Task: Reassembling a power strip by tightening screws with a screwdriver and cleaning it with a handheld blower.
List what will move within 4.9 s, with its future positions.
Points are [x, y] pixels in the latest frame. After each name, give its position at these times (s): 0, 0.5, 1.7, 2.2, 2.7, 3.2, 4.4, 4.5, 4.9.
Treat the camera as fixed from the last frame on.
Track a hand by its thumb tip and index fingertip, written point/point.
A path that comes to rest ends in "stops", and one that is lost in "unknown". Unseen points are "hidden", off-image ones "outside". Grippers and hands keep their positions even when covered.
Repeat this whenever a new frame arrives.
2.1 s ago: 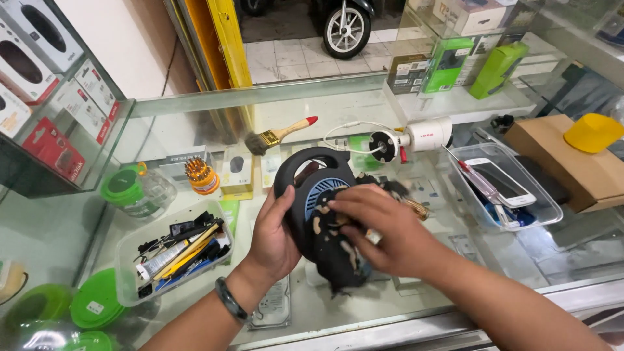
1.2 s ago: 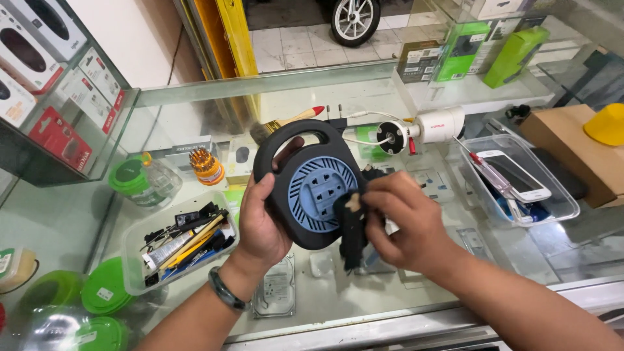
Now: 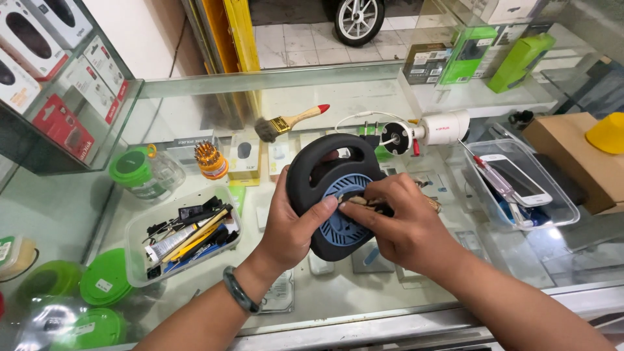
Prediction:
black and blue power strip reel: [334, 197] [332, 195] [344, 208] [319, 185] [318, 187] [350, 226] [297, 171] [292, 168] [298, 177]
dark camouflage cloth: [372, 204] [386, 180] [375, 218] [369, 213] [375, 199] [393, 163] [354, 203] [355, 190] [356, 190]
left hand: [332, 198]/[320, 156] [293, 168]/[320, 152] [297, 186]/[332, 185] [255, 167]/[305, 149] [252, 160]/[303, 149] [299, 191]/[350, 203] [226, 153]/[270, 139] [222, 145]/[265, 129] [233, 153]/[277, 137]
right hand: [371, 209]/[342, 207] [389, 184]/[360, 178] [369, 221]/[338, 221] [362, 227]/[332, 230] [389, 193]/[361, 188] [379, 196]/[364, 171] [347, 243]/[330, 242] [359, 225]/[343, 226] [356, 237]/[336, 231]

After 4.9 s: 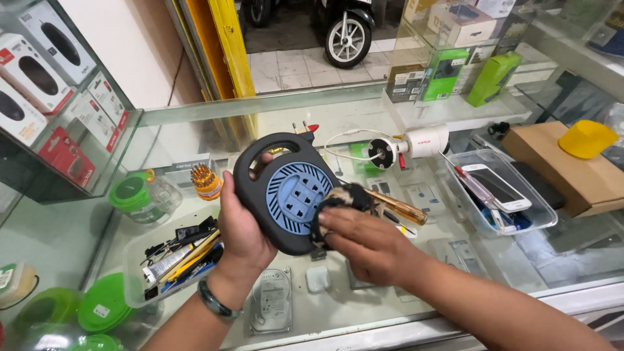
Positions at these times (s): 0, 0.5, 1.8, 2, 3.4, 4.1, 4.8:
black and blue power strip reel: [288, 193] [309, 217] [304, 213] [287, 201] [321, 186] [314, 187] [323, 203]
dark camouflage cloth: [341, 203] [348, 195] [343, 221] [343, 218] [378, 210] [380, 171] [376, 182]
left hand: [225, 173]/[266, 157] [254, 175]/[296, 174] [258, 183]/[279, 188] [234, 177]/[263, 178] [286, 189]/[286, 177] [284, 181]/[288, 164] [295, 192]/[304, 173]
right hand: [341, 246]/[324, 242] [366, 205]/[345, 193] [352, 220]/[339, 189] [350, 221]/[341, 191] [412, 150]/[410, 127] [381, 178]/[381, 150] [360, 195]/[351, 187]

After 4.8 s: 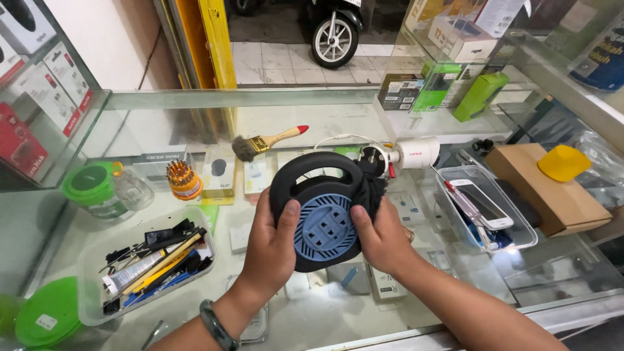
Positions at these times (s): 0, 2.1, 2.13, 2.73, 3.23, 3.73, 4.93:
black and blue power strip reel: [320, 214] [313, 201] [315, 201] [315, 201] [320, 195] [287, 188] [281, 185]
black handheld blower: hidden hidden hidden hidden hidden [406, 149] [349, 188]
left hand: [291, 200]/[299, 179] [299, 201]/[290, 183] [300, 201]/[291, 184] [300, 202]/[290, 183] [307, 193]/[299, 180] [273, 196]/[262, 180] [263, 193]/[256, 173]

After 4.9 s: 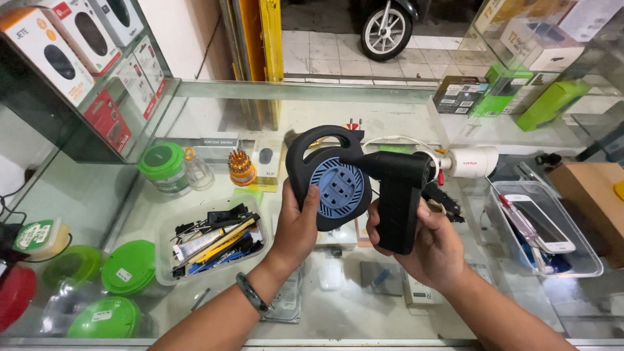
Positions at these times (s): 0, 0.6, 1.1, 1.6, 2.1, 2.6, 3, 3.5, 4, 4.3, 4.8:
black handheld blower: [398, 190] [426, 195] [422, 197] [410, 244] [375, 270] [356, 268] [374, 258] [367, 293] [383, 287] [372, 253] [383, 264]
left hand: [313, 186]/[307, 165] [312, 190]/[313, 168] [311, 190]/[313, 169] [305, 191]/[311, 166] [312, 208]/[317, 176] [308, 208]/[314, 174] [306, 208]/[311, 173] [302, 203]/[310, 172] [294, 199]/[298, 166] [298, 200]/[305, 169] [305, 206]/[312, 177]
right hand: [420, 217]/[383, 199] [446, 216]/[401, 208] [445, 214]/[399, 207] [397, 270]/[406, 225] [382, 268]/[396, 243] [372, 270]/[383, 245] [364, 276]/[370, 245] [350, 335]/[344, 293] [383, 321]/[347, 303] [381, 276]/[345, 264] [395, 297]/[353, 264]

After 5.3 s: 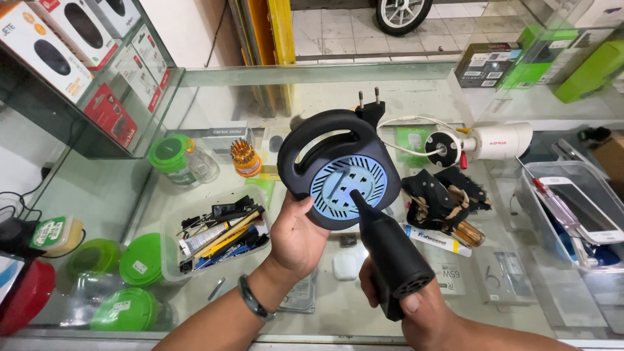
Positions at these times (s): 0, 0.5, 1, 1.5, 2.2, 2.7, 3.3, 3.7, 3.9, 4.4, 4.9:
black and blue power strip reel: [340, 172] [339, 171] [341, 172] [345, 174] [345, 173] [341, 172] [343, 172] [352, 178] [357, 180] [345, 170] [318, 154]
black handheld blower: [394, 255] [405, 239] [400, 246] [396, 242] [390, 238] [414, 232] [420, 222] [415, 224] [403, 229] [374, 245] [371, 241]
left hand: [310, 199]/[317, 165] [310, 197]/[318, 163] [312, 199]/[319, 165] [316, 202]/[324, 166] [319, 203]/[324, 167] [315, 200]/[321, 164] [316, 199]/[324, 164] [326, 201]/[333, 165] [330, 201]/[336, 165] [317, 194]/[326, 162] [292, 182]/[296, 146]
right hand: [406, 297]/[367, 242] [417, 269]/[374, 241] [410, 279]/[367, 237] [403, 275]/[364, 236] [397, 269]/[366, 237] [423, 270]/[382, 235] [433, 255]/[390, 229] [430, 254]/[384, 230] [420, 258]/[374, 238] [388, 266]/[361, 281] [385, 261]/[352, 265]

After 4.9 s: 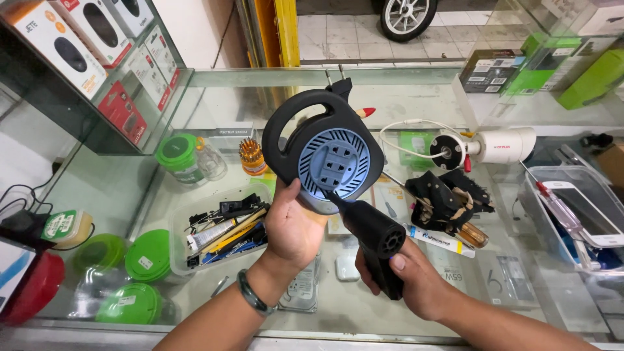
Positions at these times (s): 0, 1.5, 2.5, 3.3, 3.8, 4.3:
black and blue power strip reel: [325, 154] [321, 154] [333, 161] [336, 163] [342, 167] [346, 168]
black handheld blower: [375, 239] [382, 217] [407, 212] [414, 213] [415, 218] [411, 223]
left hand: [299, 181]/[303, 146] [293, 180]/[297, 146] [305, 186]/[310, 153] [310, 189]/[315, 156] [316, 192]/[322, 158] [318, 194]/[325, 160]
right hand: [390, 258]/[355, 263] [395, 251]/[382, 222] [420, 243]/[390, 205] [427, 244]/[391, 207] [430, 252]/[392, 211] [427, 256]/[389, 214]

